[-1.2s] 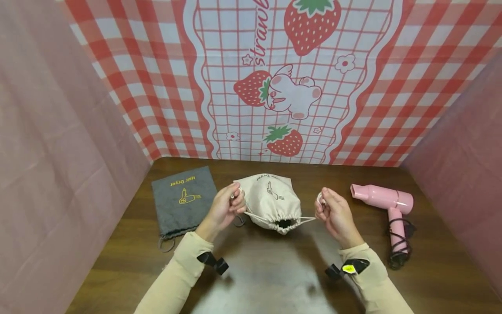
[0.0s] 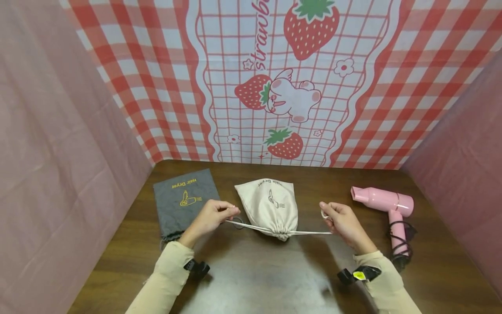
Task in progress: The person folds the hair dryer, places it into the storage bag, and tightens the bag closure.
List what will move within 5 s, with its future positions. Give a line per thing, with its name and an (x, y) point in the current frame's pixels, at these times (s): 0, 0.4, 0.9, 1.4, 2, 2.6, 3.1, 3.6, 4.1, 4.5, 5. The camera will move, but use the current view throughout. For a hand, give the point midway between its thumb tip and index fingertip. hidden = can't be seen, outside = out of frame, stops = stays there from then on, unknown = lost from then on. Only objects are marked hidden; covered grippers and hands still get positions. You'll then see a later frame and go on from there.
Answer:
cream drawstring bag: (270, 206) (271, 207) (270, 206) (270, 206) (270, 206) (270, 206) (279, 204) (311, 212) (302, 212) (297, 201) (296, 199)
left hand: (243, 211) (241, 214) (244, 216) (246, 230) (252, 218) (251, 198) (250, 191) (289, 198) (282, 198) (276, 183) (272, 193)
right hand: (327, 209) (326, 210) (324, 213) (318, 218) (310, 224) (306, 220) (336, 196) (378, 200) (348, 215) (350, 195) (340, 200)

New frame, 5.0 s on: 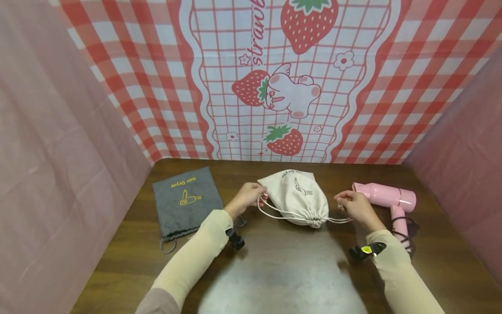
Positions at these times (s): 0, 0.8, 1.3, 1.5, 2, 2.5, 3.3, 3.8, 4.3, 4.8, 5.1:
pink hair dryer with black cord: (394, 202) (394, 202) (394, 202) (394, 202) (394, 202) (394, 202) (394, 202) (387, 203) (374, 202) (362, 196) (354, 196)
left hand: (272, 191) (265, 200) (269, 192) (273, 188) (291, 183) (308, 185) (334, 196) (334, 197) (334, 194) (339, 189) (339, 187)
right hand: (341, 197) (337, 205) (339, 202) (344, 202) (366, 198) (393, 203) (400, 221) (394, 220) (382, 219) (373, 214) (367, 215)

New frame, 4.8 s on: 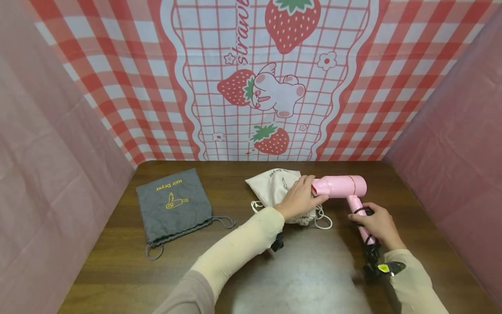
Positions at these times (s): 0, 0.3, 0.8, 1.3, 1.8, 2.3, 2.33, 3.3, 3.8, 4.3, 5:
pink hair dryer with black cord: (347, 192) (340, 192) (336, 192) (335, 191) (324, 185) (303, 183) (302, 183) (265, 187) (261, 195) (260, 197) (254, 207)
left hand: (325, 186) (325, 185) (323, 189) (323, 188) (311, 182) (291, 181) (290, 181) (256, 188) (250, 196) stops
right hand: (357, 209) (352, 210) (348, 211) (351, 209) (344, 212) (327, 207) (325, 207) (294, 209) (288, 215) (289, 218) (285, 227)

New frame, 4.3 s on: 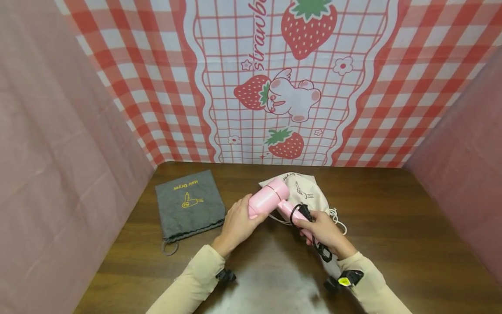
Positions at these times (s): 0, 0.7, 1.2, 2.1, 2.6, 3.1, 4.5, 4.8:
pink hair dryer with black cord: (273, 200) (267, 209) (258, 217) (258, 217) (257, 215) (264, 219) (264, 225) (262, 225)
right hand: (301, 222) (297, 231) (293, 235) (288, 237) (285, 234) (278, 228) stops

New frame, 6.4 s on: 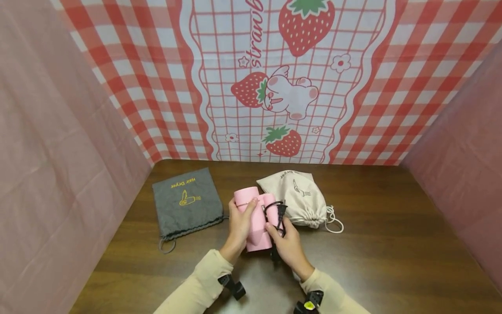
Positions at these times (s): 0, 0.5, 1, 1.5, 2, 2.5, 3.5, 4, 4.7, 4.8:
dark grey drawstring bag: (187, 203) (187, 203) (187, 203) (187, 203) (187, 203) (187, 203) (188, 202) (189, 202) (199, 204) (200, 205)
left hand: (251, 196) (252, 199) (250, 200) (246, 201) (226, 200) (206, 209) (203, 223) (206, 217) (223, 208) (226, 208)

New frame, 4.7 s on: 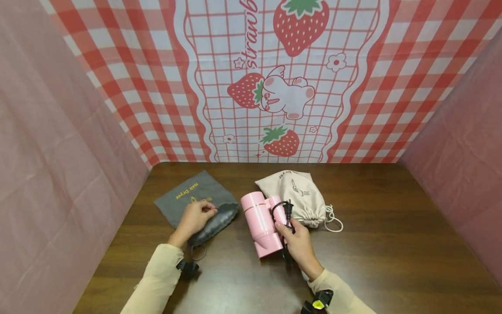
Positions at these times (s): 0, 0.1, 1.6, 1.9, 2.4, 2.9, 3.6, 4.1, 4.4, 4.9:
pink hair dryer with black cord: (264, 222) (264, 222) (260, 229) (261, 230) (261, 231) (261, 231) (258, 233) stops
dark grey drawstring bag: (197, 206) (198, 207) (219, 212) (223, 212) (225, 212) (226, 211) (234, 208) stops
left hand: (222, 210) (224, 209) (251, 198) (257, 204) (262, 202) (264, 202) (265, 201) (273, 202) (265, 212) (249, 222)
right hand: (282, 221) (282, 221) (277, 229) (276, 228) (275, 229) (273, 230) (271, 231) (269, 231) (272, 228) (277, 236)

